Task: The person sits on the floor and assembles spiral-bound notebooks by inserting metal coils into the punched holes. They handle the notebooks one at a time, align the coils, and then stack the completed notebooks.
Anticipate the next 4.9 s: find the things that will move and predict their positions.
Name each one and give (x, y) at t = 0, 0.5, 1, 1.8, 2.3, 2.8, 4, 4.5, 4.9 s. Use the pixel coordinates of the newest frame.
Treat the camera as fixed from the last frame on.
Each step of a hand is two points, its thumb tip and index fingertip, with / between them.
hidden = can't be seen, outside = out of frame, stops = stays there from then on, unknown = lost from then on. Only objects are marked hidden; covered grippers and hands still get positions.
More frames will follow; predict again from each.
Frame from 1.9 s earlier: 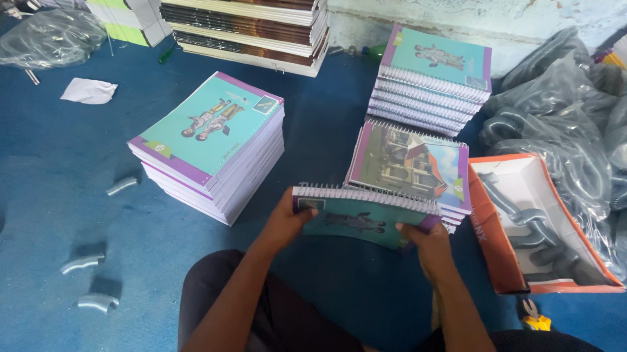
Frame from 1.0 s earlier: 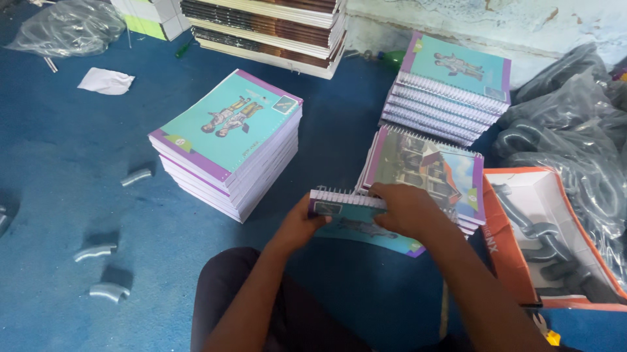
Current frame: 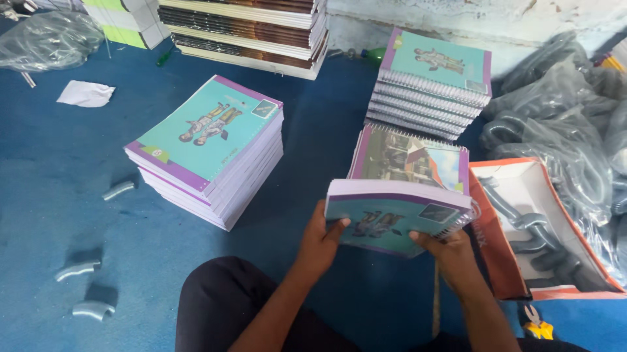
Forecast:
teal spiral-bound notebook: (387, 221) (391, 227) (393, 221) (392, 223) (395, 247) (392, 245) (397, 198) (435, 133) (459, 47)
left hand: (346, 220)/(342, 206) (352, 231)/(340, 198) (351, 221)/(342, 209) (351, 229)/(346, 210) (359, 240)/(363, 228) (369, 244)/(371, 225) (340, 187)/(340, 189) (371, 130)/(370, 124) (402, 48)/(399, 46)
right hand: (414, 236)/(416, 218) (420, 238)/(423, 222) (421, 233)/(426, 220) (422, 234)/(430, 218) (426, 225)/(427, 210) (456, 223)/(453, 215) (440, 237)/(432, 239) (492, 169)/(480, 168) (508, 78)/(499, 78)

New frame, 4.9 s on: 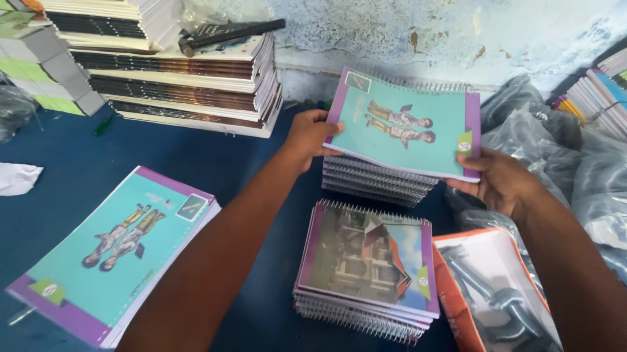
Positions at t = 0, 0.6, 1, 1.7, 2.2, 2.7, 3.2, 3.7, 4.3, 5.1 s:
teal spiral-bound notebook: (404, 123) (397, 117) (394, 121) (390, 118) (392, 125) stops
left hand: (341, 126)/(341, 121) (345, 118)/(341, 117) (344, 121)/(342, 122) (337, 122)/(327, 125) (302, 189)/(295, 181) (305, 296)/(302, 272) (304, 314)/(308, 285) (223, 245)/(220, 225) (192, 224)/(192, 208) (200, 222)/(186, 210)
right hand: (460, 156)/(453, 151) (441, 139)/(436, 139) (439, 144)/(440, 149) (434, 143)/(440, 154) (459, 196)/(468, 193) (388, 307)/(395, 291) (385, 313)/(394, 295) stops

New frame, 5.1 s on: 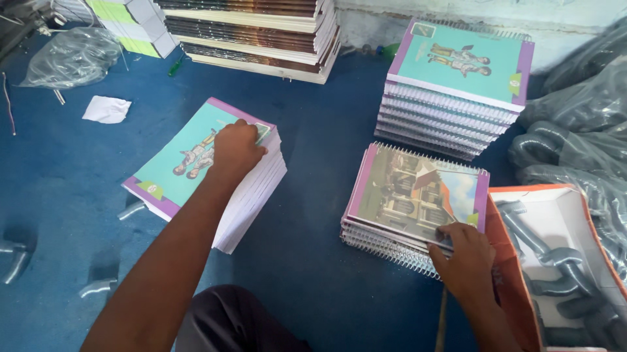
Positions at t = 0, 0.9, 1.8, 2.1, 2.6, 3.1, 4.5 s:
teal unbound punched notebook: (201, 154) (200, 154) (191, 151) (187, 149) (194, 151) (205, 162) (212, 181)
left hand: (266, 152)/(254, 140) (262, 151)/(253, 140) (255, 141)/(247, 106) (255, 139)/(248, 100) (258, 150)/(249, 130) (192, 197)/(167, 178) (160, 223)/(154, 219)
right hand: (431, 248)/(441, 230) (432, 250)/(442, 232) (316, 151)/(317, 161) (260, 113)/(262, 131) (266, 128)/(266, 125) (278, 166)/(284, 162) (264, 156)/(274, 166)

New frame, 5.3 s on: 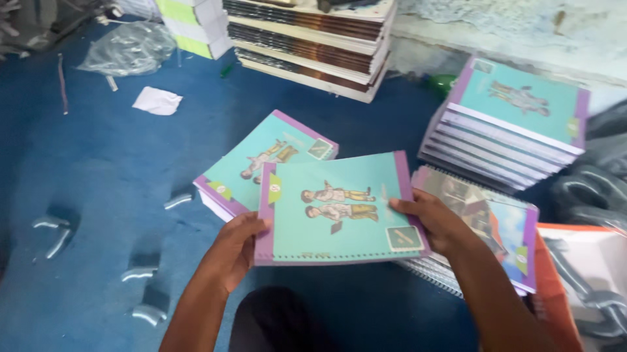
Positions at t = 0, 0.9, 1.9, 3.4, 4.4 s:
teal unbound punched notebook: (339, 208) (510, 208) (507, 212) (529, 196) (540, 212)
left hand: (264, 218)/(273, 215) (440, 196)/(443, 183) (445, 195)/(438, 180) (477, 189)/(472, 174) (493, 196)/(479, 179)
right hand: (393, 203)/(388, 195) (565, 239)/(566, 227) (569, 237)/(576, 221) (577, 199)/(570, 184) (550, 225)/(551, 215)

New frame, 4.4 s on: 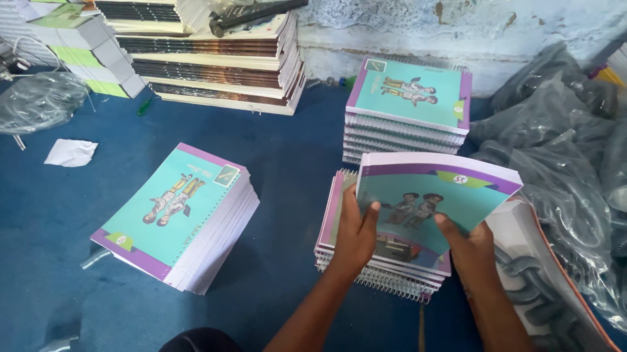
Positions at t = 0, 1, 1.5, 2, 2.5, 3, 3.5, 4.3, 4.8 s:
teal unbound punched notebook: (426, 207) (423, 206) (421, 207) (422, 202) (406, 227) (392, 237) (388, 239) (396, 239) (397, 244)
left hand: (377, 201)/(369, 186) (375, 205)/(367, 190) (371, 206)/(365, 194) (373, 209)/(364, 199) (395, 255)/(383, 246) (388, 268)/(374, 258) (389, 267)/(377, 258) (390, 272)/(399, 279) (418, 300)/(427, 306)
right hand: (439, 218)/(443, 207) (436, 216)/(440, 204) (431, 221)/(439, 210) (434, 216)/(441, 206) (423, 205)/(418, 189) (396, 216)/(389, 193) (390, 223)/(391, 196) (535, 300)/(543, 293) (507, 296)/(506, 283)

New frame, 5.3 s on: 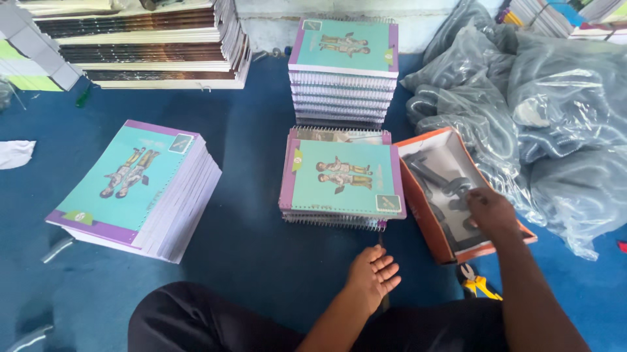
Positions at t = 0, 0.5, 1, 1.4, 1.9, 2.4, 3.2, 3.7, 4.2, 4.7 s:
metal spiral coil: (462, 203) (394, 246) (336, 245) (329, 251) (330, 255) (322, 257) (321, 255) (319, 252) (322, 256) (330, 251)
left hand: (377, 247)/(386, 251) (382, 238)/(383, 229) (341, 250)/(338, 236) (336, 259)/(332, 242) (330, 266)/(325, 251) (329, 264)/(321, 250) (316, 263)/(310, 252) (307, 259)/(304, 251) (310, 262)/(314, 254) (313, 259)/(315, 258)
right hand: (470, 199)/(469, 194) (411, 244)/(397, 237) (364, 253)/(361, 246) (350, 261)/(345, 254) (357, 256)/(348, 253) (346, 265)/(340, 260) (337, 265)/(333, 262) (336, 268)/(334, 269) (335, 267)/(333, 268) (351, 254)/(349, 253)

